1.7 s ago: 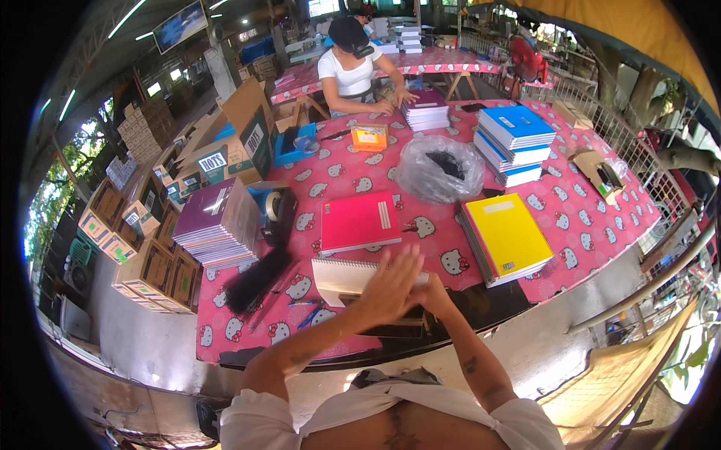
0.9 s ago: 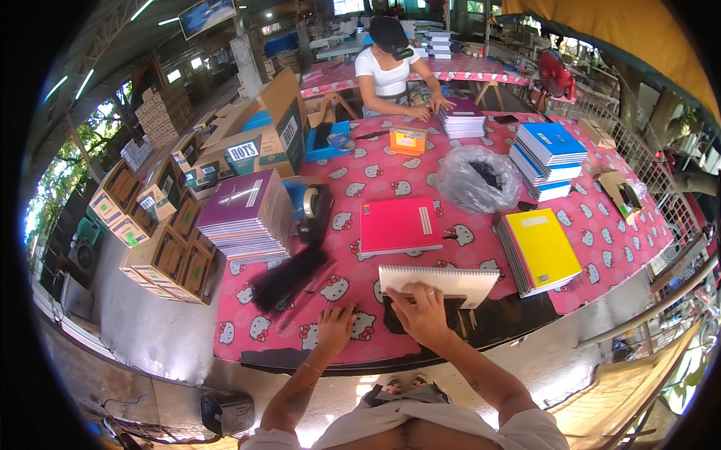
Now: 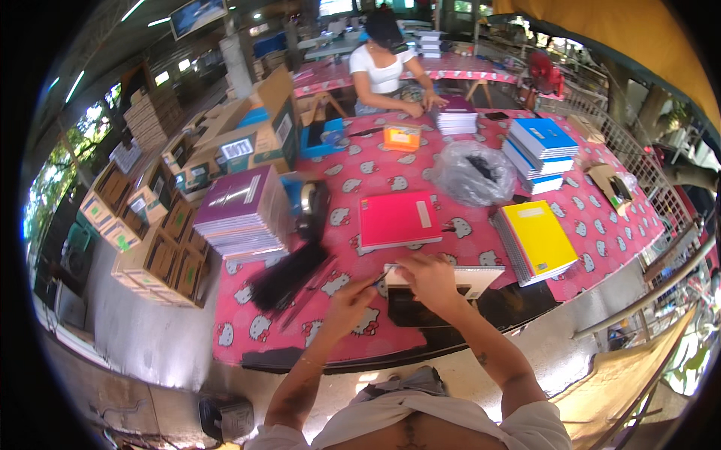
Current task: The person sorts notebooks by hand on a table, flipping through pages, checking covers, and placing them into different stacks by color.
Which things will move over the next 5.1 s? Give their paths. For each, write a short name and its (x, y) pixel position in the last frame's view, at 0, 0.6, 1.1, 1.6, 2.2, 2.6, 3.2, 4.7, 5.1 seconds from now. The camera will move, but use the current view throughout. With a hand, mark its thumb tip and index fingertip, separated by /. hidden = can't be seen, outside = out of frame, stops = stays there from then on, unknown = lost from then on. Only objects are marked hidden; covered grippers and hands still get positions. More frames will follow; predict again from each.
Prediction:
white spiral notebook: (453, 281) (474, 252) (525, 239) (534, 235) stops
bright pink notebook: (399, 219) (399, 219) (399, 219) (399, 219) (395, 216) (391, 215) (395, 217) (448, 257) (435, 267)
blue-handled pliers: (370, 287) (352, 305) (340, 317) stops
left hand: (369, 294)/(370, 281) (446, 243)/(451, 229) (509, 237)/(503, 225) (482, 222)/(475, 217) (395, 247)/(394, 235) (393, 238)/(393, 233) (394, 234)/(393, 233) (453, 238)/(463, 225) (431, 268)/(439, 249)
right hand: (400, 273)/(404, 262) (567, 252)/(571, 244) (560, 256)/(560, 253) (568, 256)/(573, 250) (445, 307)/(446, 281) (445, 304)/(445, 282) (453, 281)/(454, 265) (473, 279)/(472, 274) (462, 283)/(464, 266)

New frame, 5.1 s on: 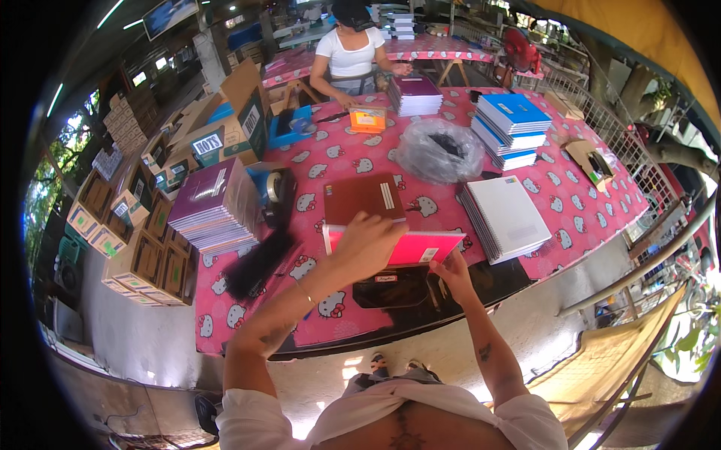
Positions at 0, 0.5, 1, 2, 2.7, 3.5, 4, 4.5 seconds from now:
bright pink notebook: (400, 246) (385, 256) (379, 259) (388, 260) (386, 261) (376, 263) (386, 259) (388, 260)
left hand: (392, 247)/(399, 228) (332, 272)/(325, 259) (319, 259)/(319, 250) (341, 260)/(339, 248) (345, 253)/(346, 250) (354, 256)/(349, 238) (374, 273)/(355, 240) (379, 267)/(364, 232)
right hand: (429, 263)/(432, 246) (417, 268)/(429, 250) (360, 283)/(357, 253) (350, 256)/(351, 252) (369, 257)/(360, 248) (385, 255)/(381, 246) (385, 255)/(383, 246) (385, 253)/(380, 240)

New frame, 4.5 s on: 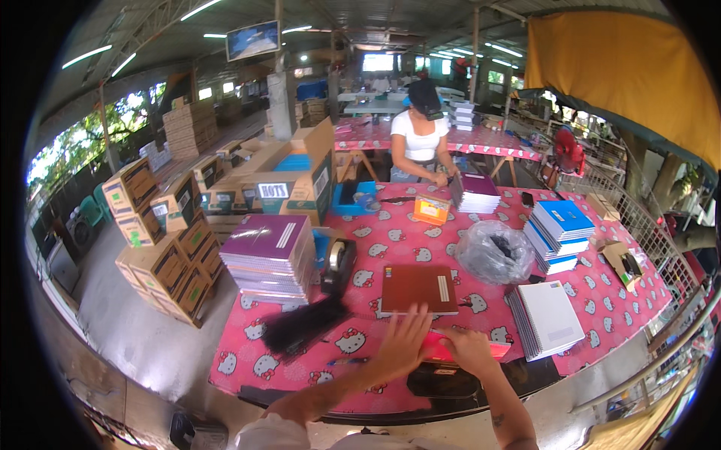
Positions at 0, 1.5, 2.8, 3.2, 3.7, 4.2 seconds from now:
blue-handled pliers: (354, 361) (354, 361) (354, 361) (354, 361) (370, 359) (389, 355)
left hand: (430, 353)/(423, 320) (449, 342)/(441, 312) (485, 362)/(485, 328) (466, 381)/(453, 353) (352, 376)/(350, 361) (380, 342)/(394, 349)
right hand: (439, 342)/(437, 329) (469, 353)/(464, 344) (467, 356)/(465, 344) (469, 371)/(471, 362) (414, 372)/(410, 356) (415, 335)/(419, 330)

